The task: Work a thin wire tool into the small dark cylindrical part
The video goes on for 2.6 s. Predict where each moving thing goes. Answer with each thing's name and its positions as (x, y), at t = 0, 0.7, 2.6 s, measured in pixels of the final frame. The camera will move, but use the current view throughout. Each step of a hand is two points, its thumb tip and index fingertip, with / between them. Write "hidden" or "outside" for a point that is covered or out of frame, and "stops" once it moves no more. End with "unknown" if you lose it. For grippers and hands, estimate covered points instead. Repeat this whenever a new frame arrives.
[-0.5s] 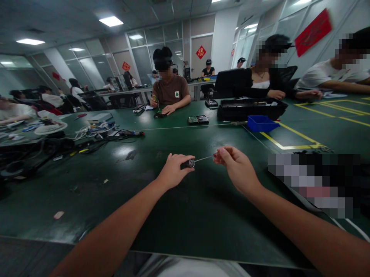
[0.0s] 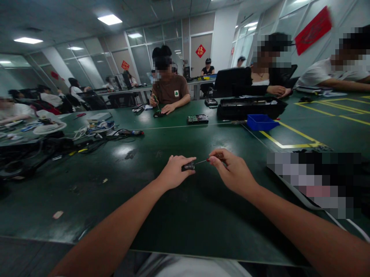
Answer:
dark cylindrical connector: (188, 167) (182, 158) (96, 151)
left hand: (194, 171)/(196, 158) (186, 161)/(186, 152) (94, 143)/(100, 144)

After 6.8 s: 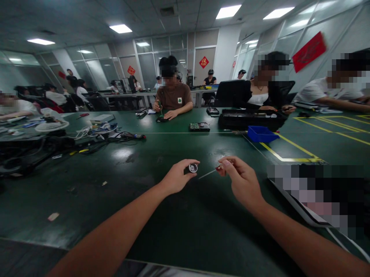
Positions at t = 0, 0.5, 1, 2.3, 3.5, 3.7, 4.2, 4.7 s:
thin screwdriver with red-brown handle: (216, 169) (216, 165) (213, 168) (213, 171) (214, 166) (214, 167) (216, 165) (220, 162)
right hand: (222, 161)/(218, 164) (221, 161)/(218, 160) (215, 165)/(218, 170) (216, 166)/(212, 162) (219, 162)/(215, 163) (217, 163)/(214, 165) (220, 161)/(217, 163) (226, 159)/(222, 159)

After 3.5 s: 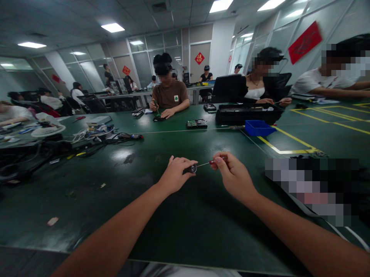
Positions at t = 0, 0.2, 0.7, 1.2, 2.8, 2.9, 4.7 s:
thin screwdriver with red-brown handle: (212, 162) (211, 163) (214, 161) (217, 158) stops
right hand: (215, 158)/(212, 159) (214, 159)/(211, 161) (217, 157)/(214, 159) (222, 155)/(219, 155) stops

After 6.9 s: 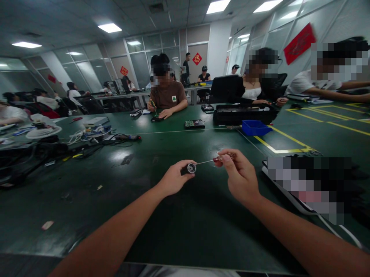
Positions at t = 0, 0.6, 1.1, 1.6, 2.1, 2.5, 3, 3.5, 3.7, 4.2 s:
thin screwdriver with red-brown handle: (214, 159) (208, 165) (207, 164) (209, 164) (210, 159) (212, 159) (209, 164) (208, 165) (210, 164) (210, 162)
dark cylindrical connector: (190, 168) (190, 168) (187, 167) (188, 169) (188, 167) (189, 169) (189, 171) (187, 168) (184, 163) (192, 172)
left hand: (194, 176)/(196, 164) (194, 175)/(196, 163) (192, 173)/(194, 162) (193, 176)/(196, 165) (193, 173)/(196, 161) (193, 174)/(196, 163) (192, 176)/(196, 165) (191, 173)/(193, 164) (187, 168)/(188, 158) (201, 177)/(196, 171)
right hand: (222, 156)/(217, 155) (209, 162)/(214, 166) (211, 165)/(205, 164) (212, 162)/(206, 156) (216, 154)/(213, 156) (219, 151)/(216, 155) (212, 160)/(209, 161) (210, 161)/(208, 163) (211, 160)/(209, 162) (213, 158)/(211, 159)

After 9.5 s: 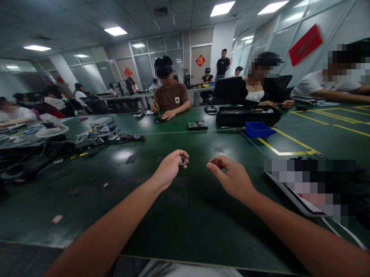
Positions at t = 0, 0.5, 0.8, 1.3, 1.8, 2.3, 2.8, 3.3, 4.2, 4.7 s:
thin screwdriver with red-brown handle: (209, 168) (213, 170) (212, 162) (210, 165) (211, 167) (212, 168) (216, 162) (213, 163) stops
dark cylindrical connector: (182, 161) (189, 167) (191, 167) (192, 168) (191, 167) (191, 168) (192, 168) (192, 170) (193, 172) (188, 165)
left hand: (182, 163)/(187, 159) (193, 173)/(194, 165) (195, 173)/(197, 163) (197, 175)/(198, 165) (196, 174)/(198, 164) (196, 175)/(198, 165) (196, 174)/(199, 163) (197, 176)/(200, 164) (196, 178)/(200, 166) (193, 170)/(193, 160)
right hand: (208, 164)/(208, 167) (214, 162)/(213, 166) (217, 161)/(213, 157) (212, 163)/(216, 167) (214, 161)/(209, 164) (215, 161)/(210, 162) (222, 152)/(219, 157) (217, 158)/(214, 160) (211, 165)/(208, 166) (213, 162)/(211, 163)

